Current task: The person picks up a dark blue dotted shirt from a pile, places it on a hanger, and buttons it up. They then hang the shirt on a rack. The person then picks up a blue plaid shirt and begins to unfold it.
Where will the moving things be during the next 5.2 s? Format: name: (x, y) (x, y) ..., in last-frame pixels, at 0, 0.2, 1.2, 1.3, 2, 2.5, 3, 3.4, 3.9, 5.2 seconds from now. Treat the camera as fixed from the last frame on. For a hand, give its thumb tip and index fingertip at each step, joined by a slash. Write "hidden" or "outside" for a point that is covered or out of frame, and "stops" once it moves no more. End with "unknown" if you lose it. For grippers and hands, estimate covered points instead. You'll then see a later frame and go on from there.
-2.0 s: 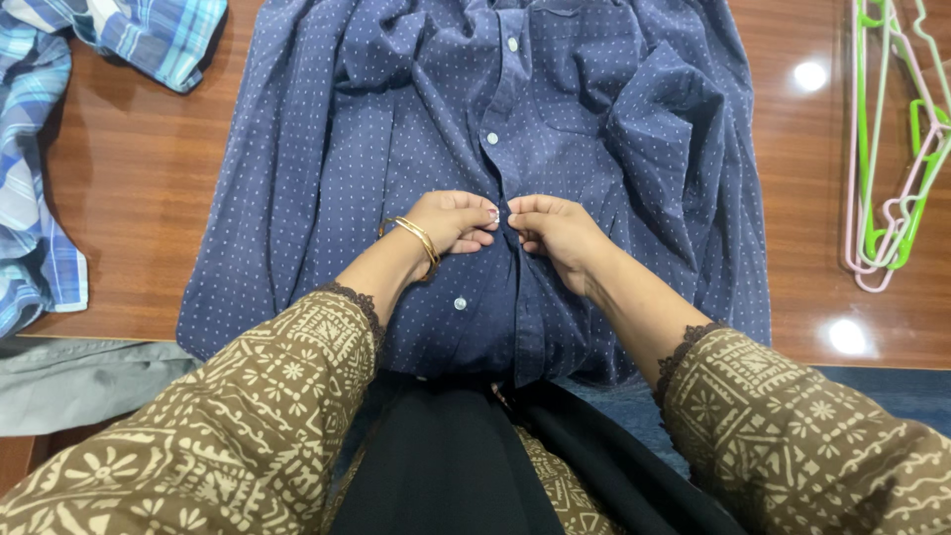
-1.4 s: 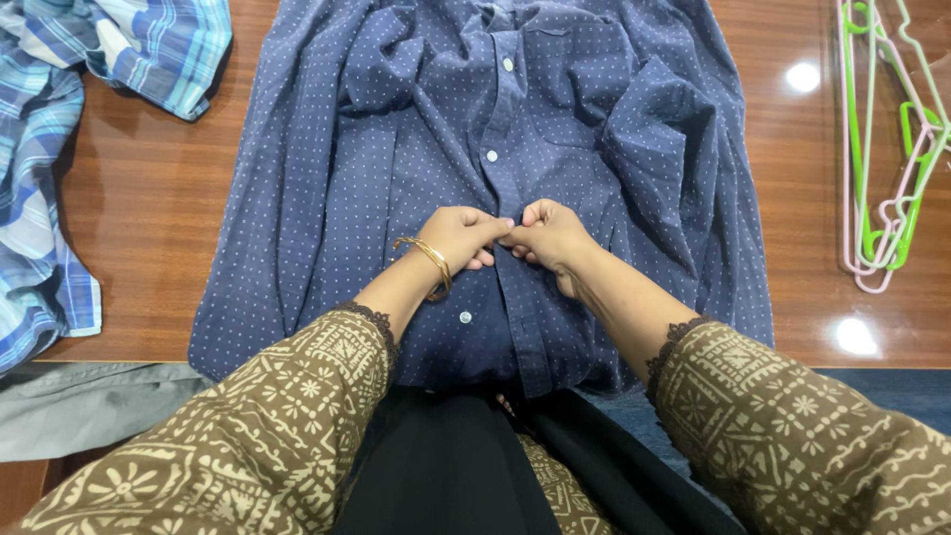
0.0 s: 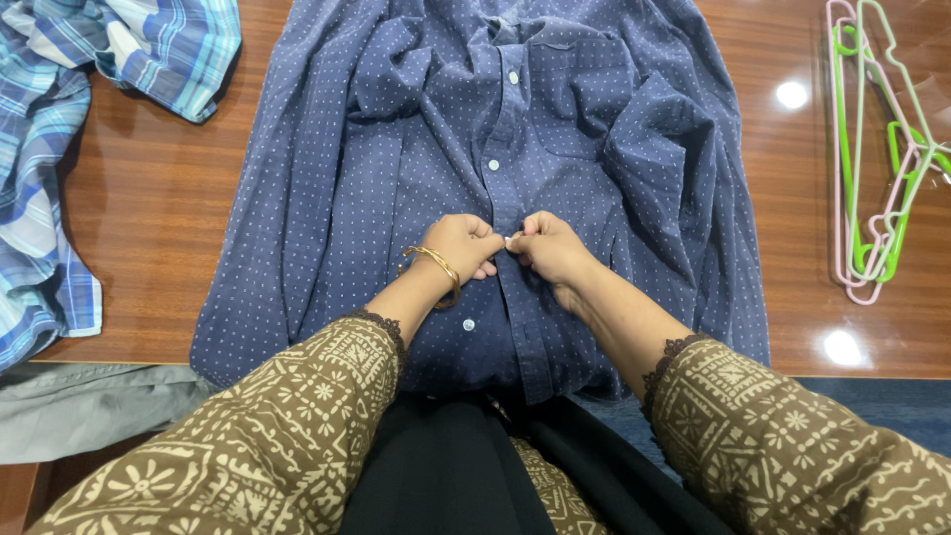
dark blue dotted shirt: (487, 168) (488, 168) (487, 196) (489, 199) (493, 221) (487, 236) (481, 249) (489, 254) stops
left hand: (500, 238)/(495, 245) (498, 240)/(492, 245) (485, 310)/(475, 301) (482, 318)/(473, 306) (455, 334)/(453, 324) (452, 338)/(445, 333) (460, 355)/(465, 353) (479, 359)/(465, 346) (476, 352)/(461, 339) (502, 373)/(468, 336)
right hand: (510, 244)/(523, 238) (511, 245)/(523, 238) (488, 300)/(496, 277) (496, 310)/(511, 285) (531, 311)/(542, 319) (532, 347)/(550, 357) (515, 353)/(528, 364) (493, 363)/(506, 377) (500, 363)/(493, 372) (497, 351)/(495, 359)

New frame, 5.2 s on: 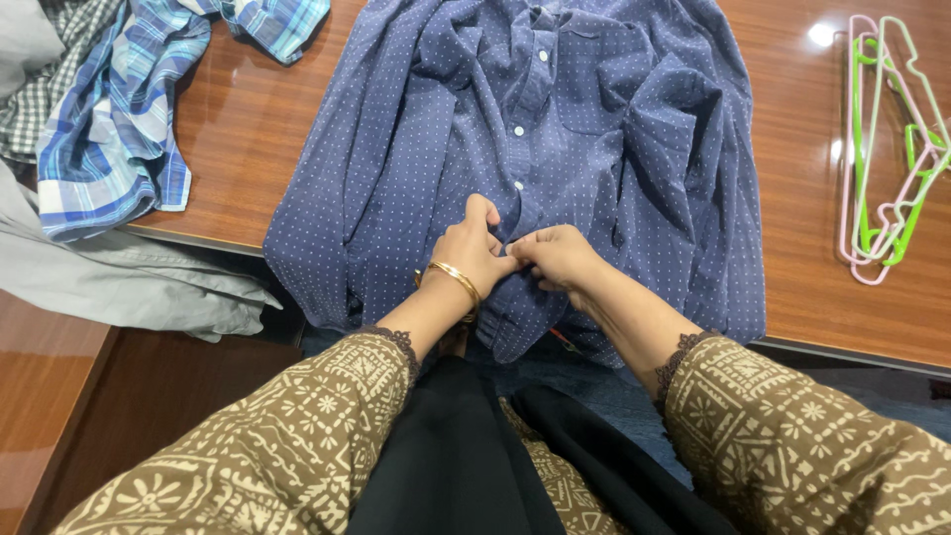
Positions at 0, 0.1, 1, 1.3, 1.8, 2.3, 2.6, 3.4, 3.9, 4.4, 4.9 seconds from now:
dark blue dotted shirt: (517, 149) (517, 150) (517, 145) (524, 149) (537, 171) (542, 189) (530, 199) (535, 208) (528, 206) (526, 211) (525, 216)
left hand: (516, 261)/(489, 222) (517, 260)/(487, 221) (500, 255)/(483, 236) (501, 250)/(503, 248) (510, 275)/(501, 251) (506, 245)/(510, 242) (484, 288)/(490, 263) (477, 313)/(476, 294) (506, 324)/(493, 318) (513, 316)/(517, 309) (519, 344)/(515, 305)
right hand: (513, 250)/(511, 259) (514, 249)/(513, 258) (519, 249)/(514, 253) (502, 281)/(522, 259) (570, 278)/(569, 268) (586, 307)/(585, 299) (589, 310)/(589, 308) (565, 341)/(563, 333) (535, 326)/(537, 335) (523, 336)/(520, 333) (528, 338)/(520, 344)

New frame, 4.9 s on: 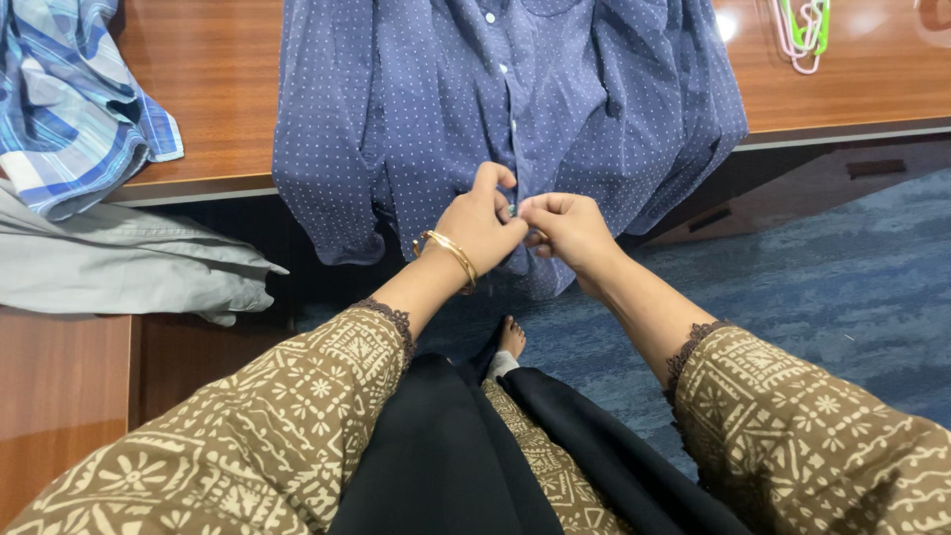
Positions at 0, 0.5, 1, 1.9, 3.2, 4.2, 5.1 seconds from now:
dark blue dotted shirt: (502, 83) (501, 79) (491, 73) (493, 92) (468, 83) (451, 41) outside
left hand: (515, 220)/(504, 184) (509, 225)/(502, 179) (508, 220)/(496, 183) (520, 228)/(504, 204) (475, 245)/(458, 239) (535, 227)/(525, 220) outside
right hand: (523, 211)/(516, 221) (517, 221)/(518, 228) (524, 218)/(523, 226) (538, 225)/(535, 206) (580, 194)/(580, 185) (554, 232)/(543, 217) outside

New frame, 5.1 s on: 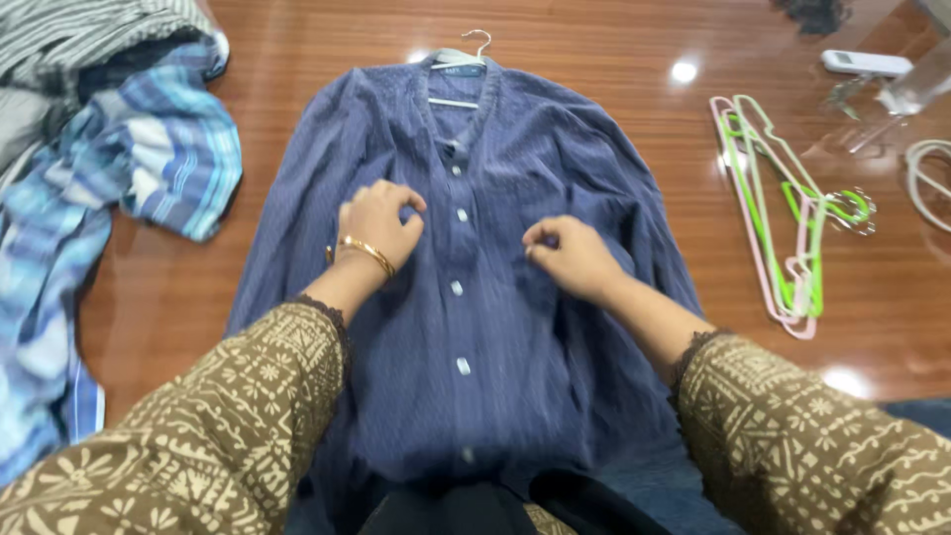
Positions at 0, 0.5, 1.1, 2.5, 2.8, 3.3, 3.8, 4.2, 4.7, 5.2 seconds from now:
dark blue dotted shirt: (461, 282) (461, 282) (480, 303) outside outside outside outside outside outside outside
left hand: (416, 217)/(418, 211) (392, 87)/(383, 53) (385, 125)/(360, 87) unknown
right hand: (531, 253)/(530, 242) (534, 126)/(549, 102) (539, 125)/(585, 89) outside unknown

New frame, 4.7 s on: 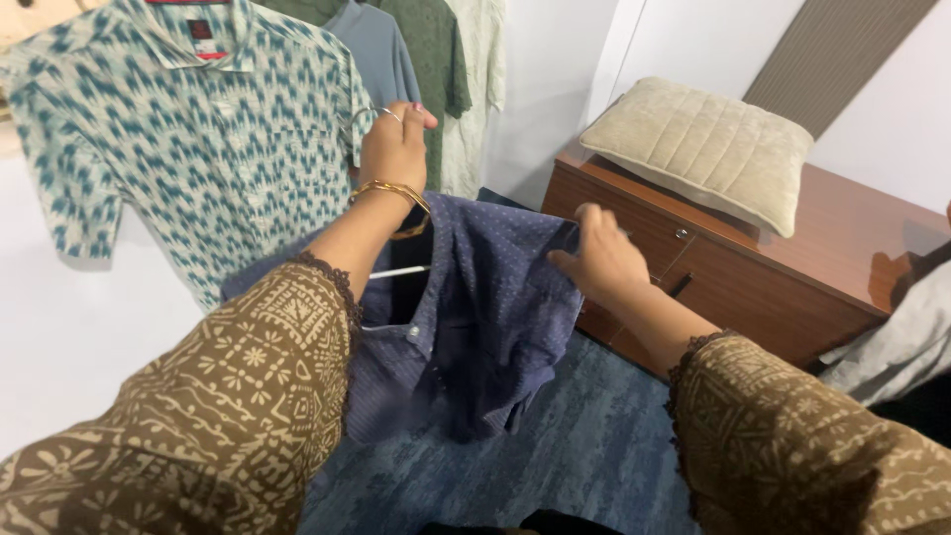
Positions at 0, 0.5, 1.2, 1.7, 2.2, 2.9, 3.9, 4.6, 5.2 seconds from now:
dark blue dotted shirt: (453, 334) (454, 341) (460, 347) (464, 355) (477, 348) (475, 350) (453, 361) (397, 322) (389, 306)
white hanger with metal hook: (398, 265) (392, 278) (392, 295) (388, 294) (444, 206) (480, 184) (451, 193) (375, 149) (335, 127)
left hand: (416, 103)/(429, 121) (402, 115)/(419, 135) (413, 124)/(432, 148) (368, 136)/(385, 151) (452, 81)/(470, 107) (408, 183)/(388, 157) (354, 204)/(349, 208) (259, 169)/(254, 170) (225, 170)/(230, 172)
right hand: (556, 256)/(581, 217) (567, 269)/(576, 273) (572, 257)/(576, 254) (604, 189)/(612, 200) (590, 172)/(596, 170) (501, 175)/(504, 177) (488, 196)/(493, 198) (469, 183)/(487, 186) (435, 145)/(463, 155)

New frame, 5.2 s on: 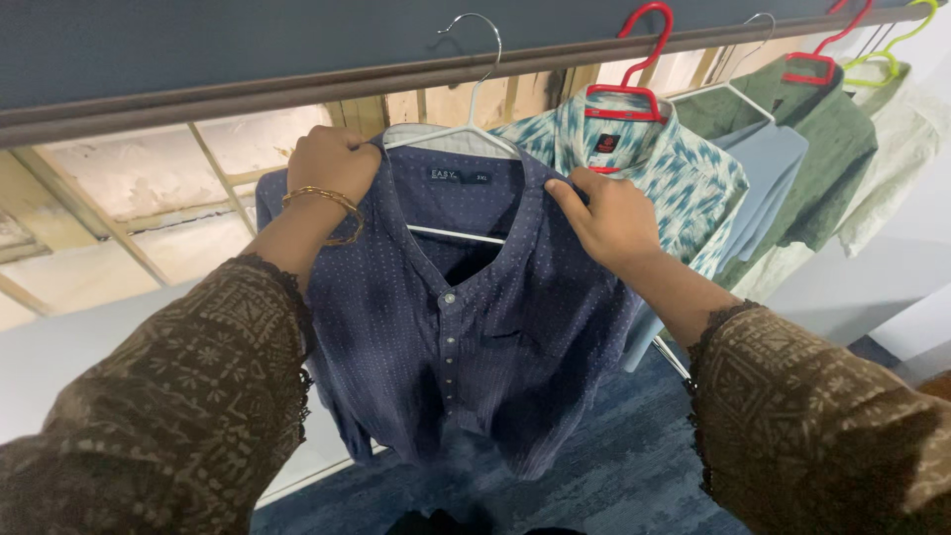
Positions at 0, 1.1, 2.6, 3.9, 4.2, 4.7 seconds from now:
left hand: (365, 155)/(370, 156) (385, 280)/(376, 246) (936, 511)/(915, 485) outside outside outside
right hand: (551, 185)/(578, 202) (573, 297)/(594, 269) outside outside unknown

